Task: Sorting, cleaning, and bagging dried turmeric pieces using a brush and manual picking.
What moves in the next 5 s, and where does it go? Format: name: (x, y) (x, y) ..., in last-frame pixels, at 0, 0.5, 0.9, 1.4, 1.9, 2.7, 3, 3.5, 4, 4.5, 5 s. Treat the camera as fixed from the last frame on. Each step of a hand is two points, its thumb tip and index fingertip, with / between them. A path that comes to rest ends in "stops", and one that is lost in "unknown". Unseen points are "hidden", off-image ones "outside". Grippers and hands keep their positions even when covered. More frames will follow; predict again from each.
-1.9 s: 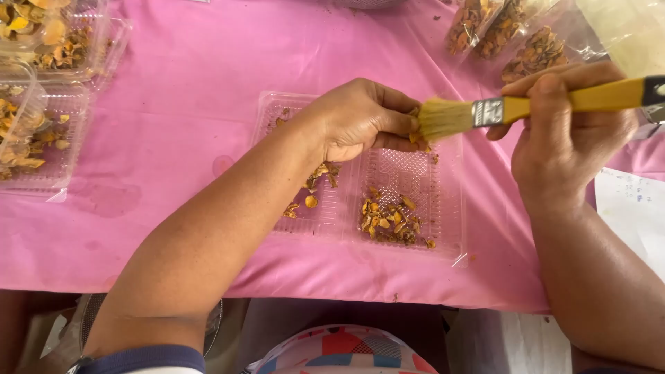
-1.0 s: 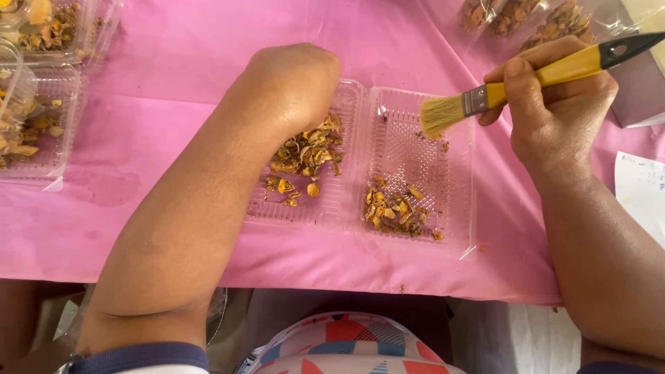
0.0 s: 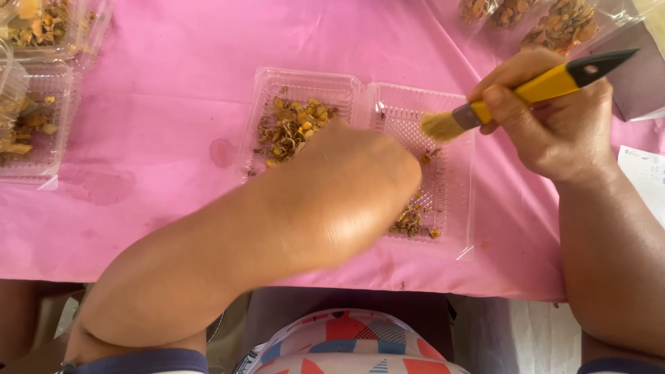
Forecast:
yellow-handled paintbrush: (516, 98) (484, 95) (466, 120) (459, 169) (481, 168) (452, 179) (457, 188) (491, 187) (472, 202) (473, 103) (459, 114)
open clear plastic clamshell container: (359, 158) (380, 145) (374, 151) (364, 152) (362, 162) (357, 150) (359, 150) (360, 149) (361, 148) stops
clump of dried turmeric pieces: (409, 214) (409, 214) (409, 214) (407, 198) (400, 210) (407, 199) (414, 204) (414, 200) (415, 181) (412, 200) (413, 204)
left hand: (357, 190)/(367, 213) (362, 230)/(379, 228) (353, 239)/(372, 240) (324, 230)/(343, 243) (310, 231)/(341, 239) (336, 230)/(352, 247) (342, 222)/(357, 236) (333, 236)/(352, 246) (337, 235)/(350, 249) (414, 184)/(414, 180) (378, 199)/(398, 214)
right hand: (488, 84)/(480, 91) (467, 89)/(472, 92) (439, 136)/(436, 122) (443, 188)/(421, 176) (458, 175)/(435, 173) (431, 187)/(413, 186) (430, 201)/(412, 196) (467, 192)/(438, 192) (453, 210)/(426, 212) (454, 104)/(441, 107) (445, 116)/(430, 116)

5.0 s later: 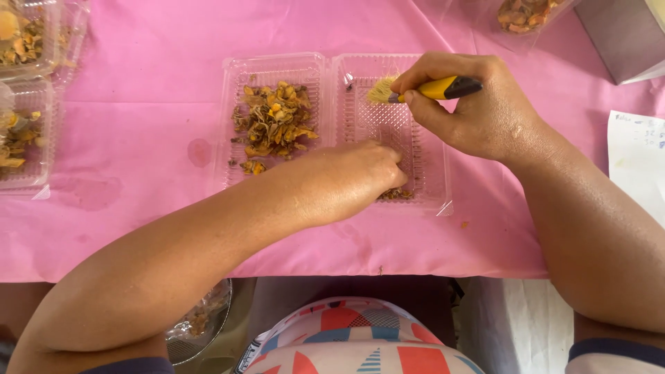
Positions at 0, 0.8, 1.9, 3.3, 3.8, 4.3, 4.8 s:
yellow-handled paintbrush: (424, 91) (426, 89) (496, 66) (487, 51) (468, 66) (457, 91) (408, 139)
clump of dried turmeric pieces: (394, 187) hidden (370, 97) hidden hidden hidden hidden
left hand: (358, 185)/(379, 198) (362, 187)/(374, 199) (371, 95)/(369, 86) (251, 116)/(267, 116) (345, 179)/(337, 190) (379, 263)/(385, 247) (340, 208)/(352, 200)
right hand: (410, 94)/(395, 96) (415, 95)/(403, 95) (492, 30)/(484, 59) (475, 26)/(472, 54) (450, 43)/(453, 58) (431, 80)/(435, 94) (380, 152)/(390, 141)

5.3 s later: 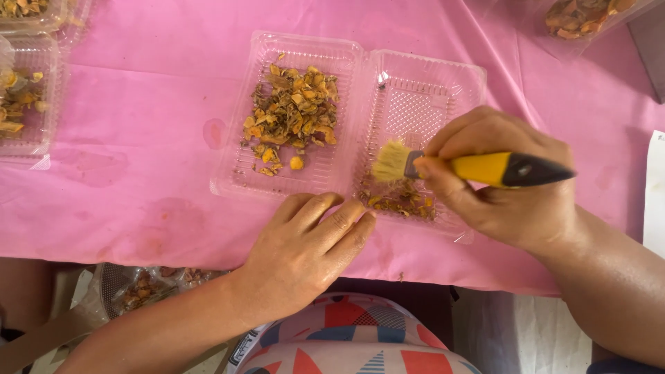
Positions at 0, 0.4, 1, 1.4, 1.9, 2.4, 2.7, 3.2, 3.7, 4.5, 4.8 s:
yellow-handled paintbrush: (460, 167) (452, 181) (481, 144) (454, 164) (467, 179) (511, 144) (516, 133) (497, 106) (488, 110) (491, 107) (491, 105)
small bunch of dried turmeric bits: (401, 201) (406, 208) (413, 199) (415, 199) (419, 201) (420, 200) (420, 200) (430, 207) (429, 213) hidden hidden
left hand: (351, 225)/(367, 216) (356, 225)/(374, 216) (363, 229)/(380, 213) (361, 223)/(380, 210) (360, 222)/(378, 211) (359, 221)/(379, 207) (355, 222)/(378, 206) (409, 201)/(406, 211) (419, 204)/(414, 216) (403, 204)/(397, 204) (406, 213)/(398, 216)
right hand: (419, 169)/(442, 164) (410, 184)/(423, 177) (435, 142)/(453, 141) (414, 163)/(429, 156) (427, 177)/(435, 187) (476, 130)/(476, 152) (483, 117)/(486, 138) (471, 95)/(469, 114) (462, 102)/(466, 115) stops

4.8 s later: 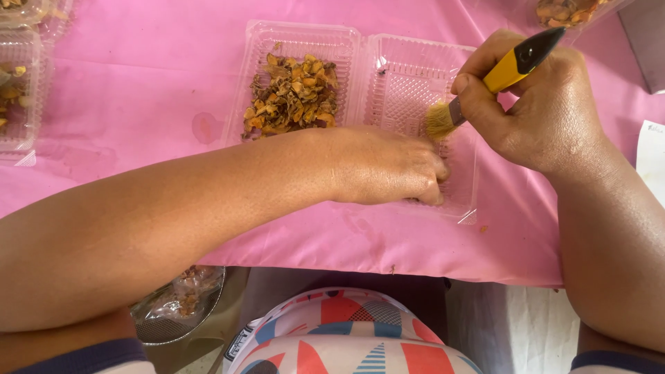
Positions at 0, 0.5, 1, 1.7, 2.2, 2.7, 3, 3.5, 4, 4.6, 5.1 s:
yellow-handled paintbrush: (490, 84) (486, 84) (486, 83) (498, 75) (559, 69) (559, 34) (539, 41) (524, 53) (509, 64) (498, 70) (491, 75)
open clear plastic clamshell container: (357, 118) (357, 118) (357, 118) (357, 118) (357, 118) (357, 118) (357, 118) (357, 118) (357, 118) (359, 112) (349, 105)
small bunch of dried turmeric bits: hidden hidden hidden (416, 160) (408, 88) (397, 80) (330, 60) hidden hidden hidden hidden
left hand: (409, 197)/(401, 200) (399, 187)/(393, 189) (397, 189)/(388, 193) (410, 161)/(415, 172) (414, 80)/(413, 73) (399, 76)/(405, 62) (331, 66)/(337, 53) (264, 83)/(279, 89) (336, 121)/(341, 129) (377, 133)/(373, 144) (375, 134)/(371, 125)
right hand: (462, 80)/(464, 92) (458, 79)/(462, 89) (460, 77)/(464, 87) (466, 66)/(469, 75) (550, 34)/(544, 49) (573, 7)/(531, 31) (539, 11)/(508, 39) (511, 25)/(509, 41) (487, 43)/(477, 64) (471, 52)/(464, 72) (470, 58)/(461, 71)

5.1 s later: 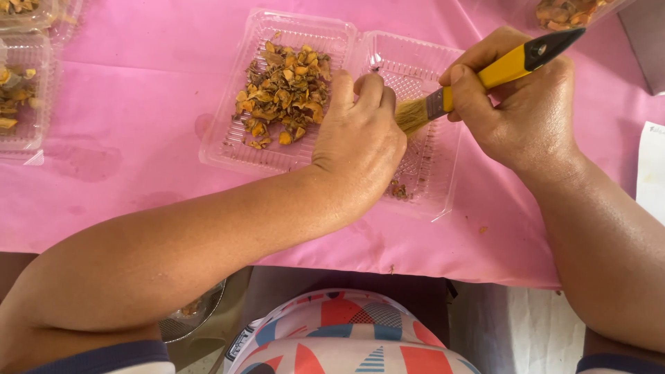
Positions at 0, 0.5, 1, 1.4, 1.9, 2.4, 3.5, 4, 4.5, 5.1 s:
yellow-handled paintbrush: (480, 83) (476, 87) (478, 85) (483, 85) (484, 87) (484, 87) (486, 92) stops
pinch of dried turmeric crumbs: (398, 189) (398, 189) (398, 189) (398, 189) (398, 189) (398, 189) (391, 190) (386, 187) (387, 185) (382, 180)
left hand: (370, 141)/(365, 132) (371, 157)/(368, 161) (349, 175)/(354, 184) (363, 178)/(361, 185) (384, 184)/(383, 188) (387, 187)/(390, 193) (376, 173)/(381, 182) (374, 178)/(373, 185) (388, 186)/(383, 183) (373, 169)/(371, 178)
right hand: (459, 66)/(451, 79) (454, 72)/(446, 84) (455, 73)/(447, 85) (461, 74)/(454, 85) (460, 73)/(454, 86) (461, 76)/(452, 89) stops

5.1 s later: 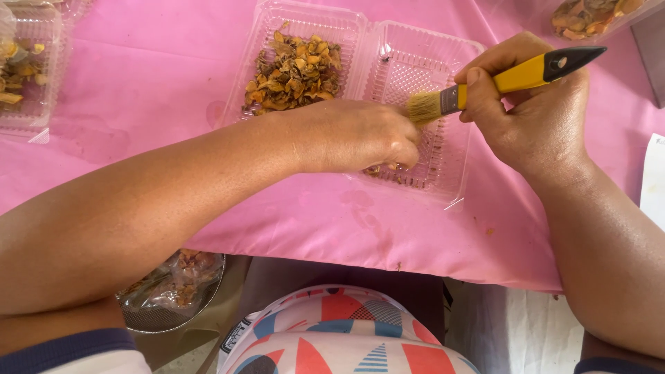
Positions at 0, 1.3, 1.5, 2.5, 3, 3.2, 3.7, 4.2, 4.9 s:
yellow-handled paintbrush: (496, 84) (496, 84) (496, 83) (502, 80) (511, 90) (490, 88) (516, 68) (546, 39) (524, 56)
open clear plastic clamshell container: (354, 100) (354, 100) (354, 100) (354, 100) (354, 100) (354, 100) (387, 102) (388, 101) (394, 115)
pinch of dried turmeric crumbs: (393, 167) hidden hidden (399, 137) (375, 27) hidden hidden hidden hidden
left hand: (381, 158)/(379, 167) (373, 160)/(373, 177) (380, 163)/(378, 176) (398, 142)/(412, 146) (376, 36)/(372, 14) (330, 19)/outside (279, 70)/(331, 48) (307, 15)/(323, 1) (289, 50)/(306, 28)
right hand: (471, 67)/(467, 79) (470, 66)/(466, 76) (473, 68)/(468, 77) (479, 59)/(472, 72) (482, 69)/(487, 78) (466, 71)/(463, 77) (502, 56)/(502, 73) (521, 21)/(522, 30) (508, 40)/(504, 55)

